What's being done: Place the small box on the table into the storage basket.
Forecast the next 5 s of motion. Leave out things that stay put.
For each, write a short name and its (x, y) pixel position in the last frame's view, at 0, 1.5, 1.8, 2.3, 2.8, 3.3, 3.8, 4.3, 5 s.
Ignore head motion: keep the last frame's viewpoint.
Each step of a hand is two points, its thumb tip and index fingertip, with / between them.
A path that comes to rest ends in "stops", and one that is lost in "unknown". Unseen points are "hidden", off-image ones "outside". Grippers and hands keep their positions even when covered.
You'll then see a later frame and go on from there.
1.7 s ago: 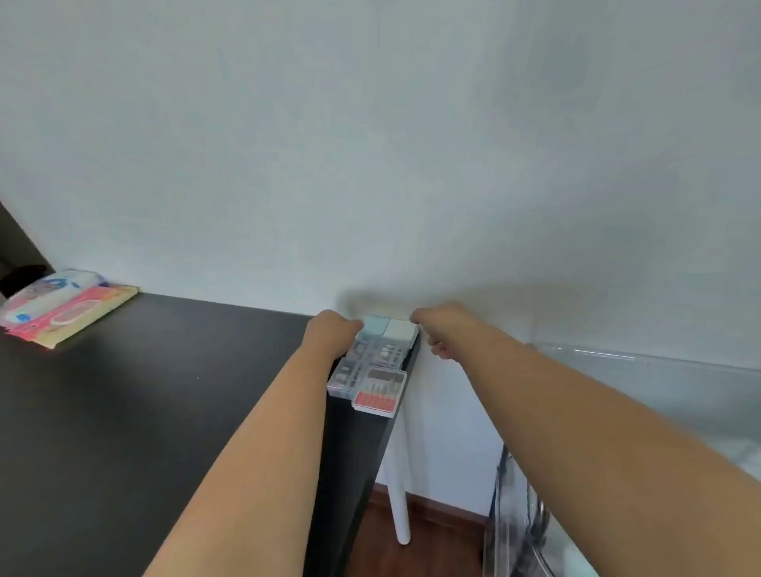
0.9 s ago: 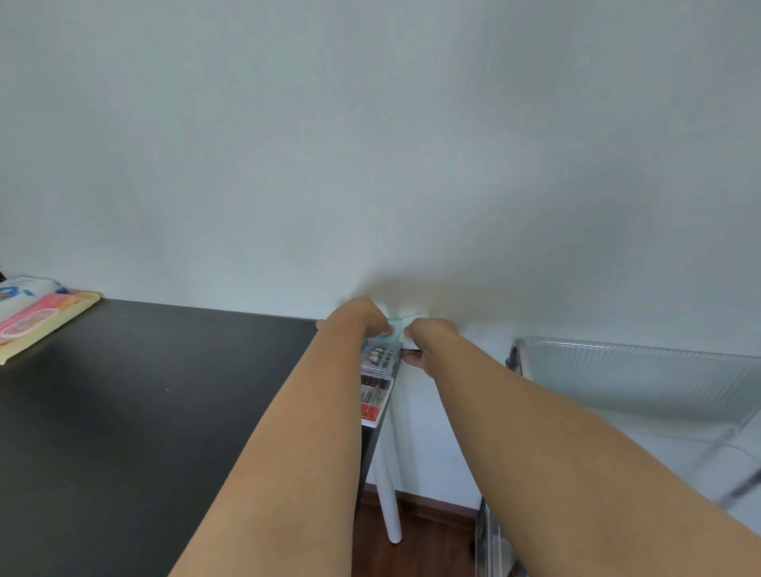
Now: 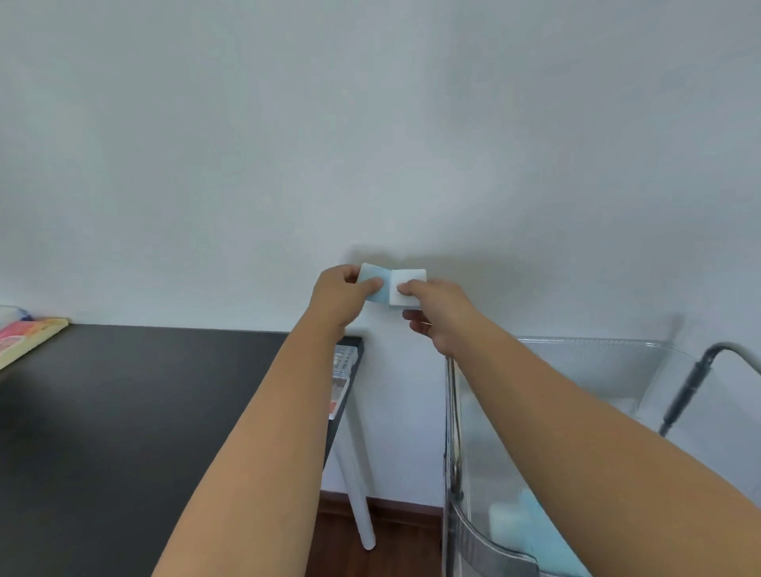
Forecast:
small light blue box: (375, 283) (610, 420) (614, 420) (614, 420) (614, 419) (612, 417) stops
small white box: (408, 285) (632, 422) (636, 422) hidden hidden hidden (645, 418) stops
left hand: (377, 281)/(376, 276) (586, 420)/(584, 413) (593, 417)/(586, 417) (592, 417)/(580, 412) (595, 416)/(582, 412) (591, 418)/(581, 416) (584, 376)/(570, 358) (352, 312)/(350, 297) (330, 355)/(314, 366)
right hand: (400, 290)/(403, 289) (654, 414)/(653, 402) (664, 415)/(653, 404) (652, 429)/(635, 412) (649, 428)/(632, 412) (637, 426)/(627, 406) (639, 408)/(626, 390) (456, 323)/(445, 324) (340, 362)/(348, 369)

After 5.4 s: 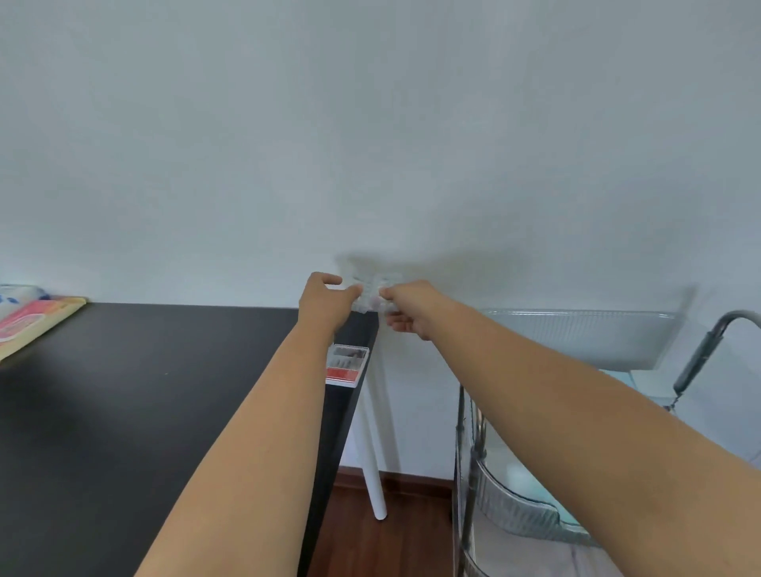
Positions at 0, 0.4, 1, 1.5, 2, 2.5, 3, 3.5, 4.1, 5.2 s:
small clear plastic case: (360, 293) (489, 254) (529, 345) (554, 403) (567, 386) (570, 383) (562, 384) stops
small clear plastic case: (385, 292) (525, 266) (592, 407) (588, 402) (590, 386) (591, 385) stops
small clear plastic case: (313, 354) (313, 354) (313, 354) (313, 354) (313, 354) (313, 354) (313, 354) (313, 354) (313, 355) (565, 338)
small case with red label: (345, 365) (345, 365) (345, 365) (345, 365) (345, 365) (345, 365) (345, 365) (345, 365) (347, 364) (648, 320)
left hand: (357, 284)/(340, 279) (478, 263)/(465, 235) (534, 392)/(524, 375) (536, 391)/(528, 387) (549, 394)/(550, 378) (557, 385)/(559, 372) (556, 302)/(566, 293) (314, 344)/(308, 332) (317, 360)/(300, 346) (571, 352)/(555, 338)
right hand: (382, 294)/(383, 299) (521, 282)/(520, 283) (588, 400)/(597, 387) (597, 419)/(584, 387) (596, 400)/(589, 373) (600, 399)/(593, 372) (568, 339)/(562, 323) (396, 340)/(387, 330) (351, 375)/(357, 380) (658, 328)/(659, 333)

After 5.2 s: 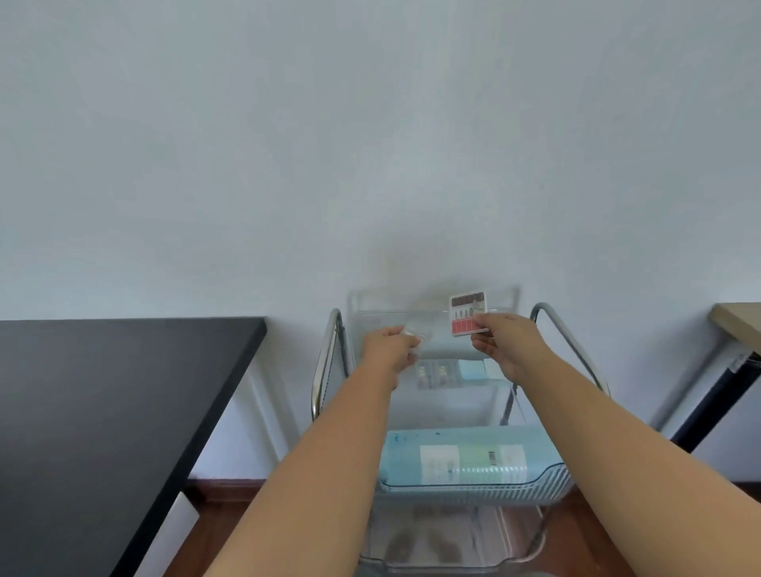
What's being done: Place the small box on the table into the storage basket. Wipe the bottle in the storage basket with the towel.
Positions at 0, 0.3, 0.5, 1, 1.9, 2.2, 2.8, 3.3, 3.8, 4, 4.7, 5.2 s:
small clear plastic case: (416, 332) (407, 367) (408, 369) (406, 372) hidden hidden hidden (393, 380) stops
small case with red label: (468, 313) (463, 339) (457, 346) (456, 355) (434, 363) (427, 357) (440, 364) stops
dark blue towel: outside outside outside outside outside outside outside outside outside outside (182, 515) (452, 419)
left hand: (417, 343)/(409, 332) (403, 365)/(396, 362) (406, 375)/(395, 374) (408, 381)/(398, 380) (421, 363)/(421, 361) (416, 359)/(414, 362) (423, 354)/(420, 361) (340, 352)/(346, 341) outside outside (94, 485)/(89, 488) (417, 351)/(419, 342)
right hand: (473, 319)/(474, 322) (470, 345)/(470, 346) (467, 350)/(468, 349) (468, 359)/(469, 356) (451, 355)/(445, 342) (446, 357)/(437, 352) (460, 351)/(455, 353) (387, 328)/(370, 324) (100, 537)/(62, 542) outside/(26, 564) (125, 560)/(132, 548) (467, 399)/(444, 379)

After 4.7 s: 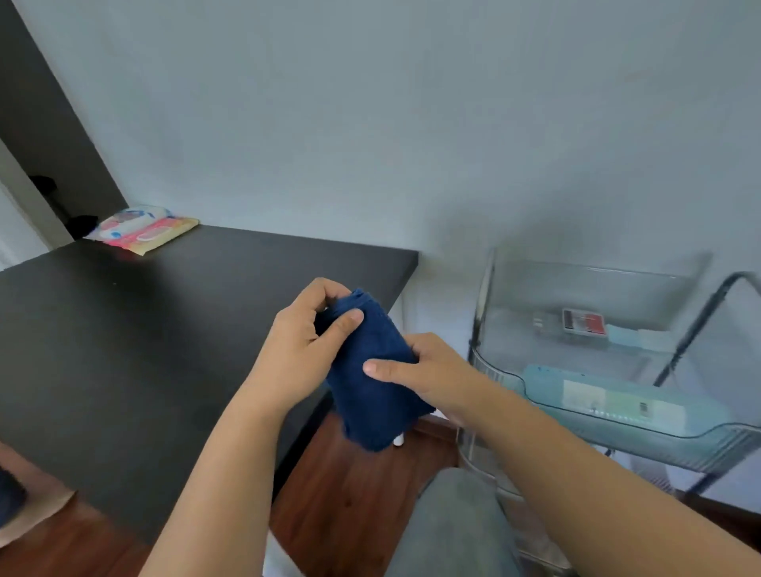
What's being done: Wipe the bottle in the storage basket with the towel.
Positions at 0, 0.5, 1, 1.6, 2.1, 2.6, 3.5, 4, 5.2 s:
dark blue towel: (371, 369) (631, 353) (736, 361) (749, 377) (720, 344) (672, 317) (643, 315) (645, 307) (617, 298)
bottle of light blue liquid: (618, 407) (618, 407) (618, 407) (598, 400) (641, 328) (642, 354) (616, 341) (613, 336) (583, 323)
left hand: (355, 310)/(358, 308) (600, 277)/(603, 271) (500, 377)/(495, 367) (524, 388)/(515, 364) (631, 294)/(607, 281) (675, 278)/(666, 252) (627, 275)/(653, 256) (614, 273)/(645, 262) (573, 264)/(576, 265)
right hand: (365, 365)/(363, 364) (659, 321)/(623, 309) outside/(756, 315) outside (759, 324)/(728, 325) (683, 272)/(657, 298) (657, 283)/(627, 291) (638, 275)/(617, 277) (602, 268)/(597, 264)

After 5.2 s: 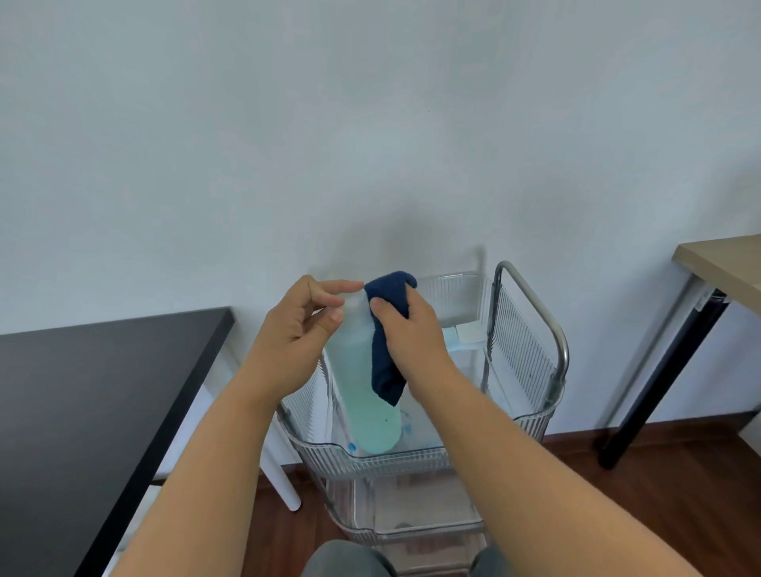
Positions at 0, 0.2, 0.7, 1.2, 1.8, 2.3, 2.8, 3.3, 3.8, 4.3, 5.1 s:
dark blue towel: (386, 334) (394, 336) (377, 333) (378, 339) (377, 344) (395, 345) (394, 332) (401, 339) stops
left hand: (341, 308)/(340, 311) (343, 306)/(342, 307) (344, 301)/(332, 301) (332, 304)/(329, 300) (339, 304)/(351, 290) (352, 305)/(359, 291) (356, 303)/(355, 295) (366, 301)/(359, 284) (373, 298)/(367, 289) (369, 304)/(377, 273) (383, 306)/(376, 277)
right hand: (375, 301)/(367, 299) (378, 296)/(373, 291) (366, 294)/(355, 291) (371, 302)/(367, 298) (377, 315)/(372, 311) (398, 315)/(391, 312) (386, 290)/(376, 291) (394, 301)/(386, 303) (400, 305)/(396, 315) stops

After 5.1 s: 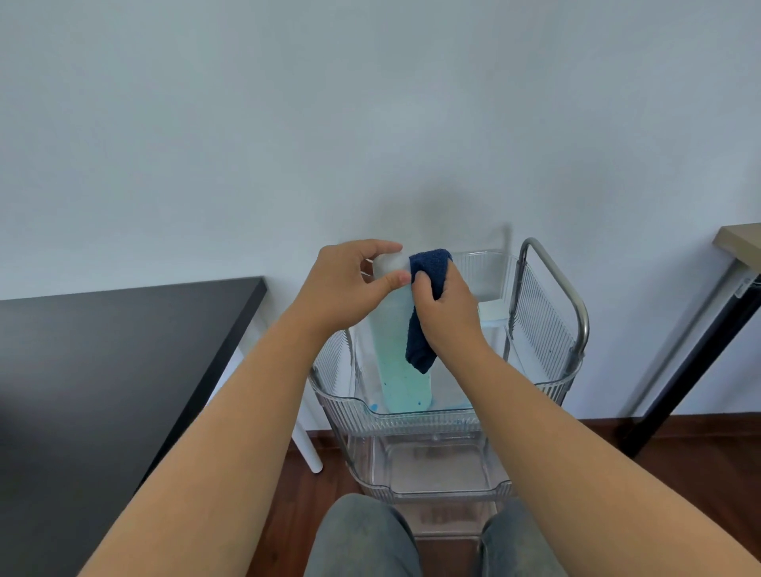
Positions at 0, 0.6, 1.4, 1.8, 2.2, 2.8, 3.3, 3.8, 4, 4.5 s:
dark blue towel: (422, 309) (422, 312) (413, 316) (419, 305) (416, 316) (409, 326) (416, 318) (414, 312) (418, 359) (430, 353)
left hand: (409, 272)/(403, 245) (391, 282)/(396, 248) (396, 281)/(388, 250) (390, 284)/(388, 252) (380, 280)/(385, 248) (390, 285)/(385, 256) (384, 287)/(391, 259) (376, 290)/(385, 263) (380, 290)/(389, 263) (378, 292)/(390, 270)
right hand: (421, 274)/(419, 281) (416, 277)/(405, 272) (409, 288)/(411, 283) (403, 268)/(388, 263) (416, 270)/(406, 267) (419, 284)/(405, 282) (415, 274)/(400, 277) (404, 266)/(388, 272) (410, 312)/(394, 310) (400, 297)/(390, 310)

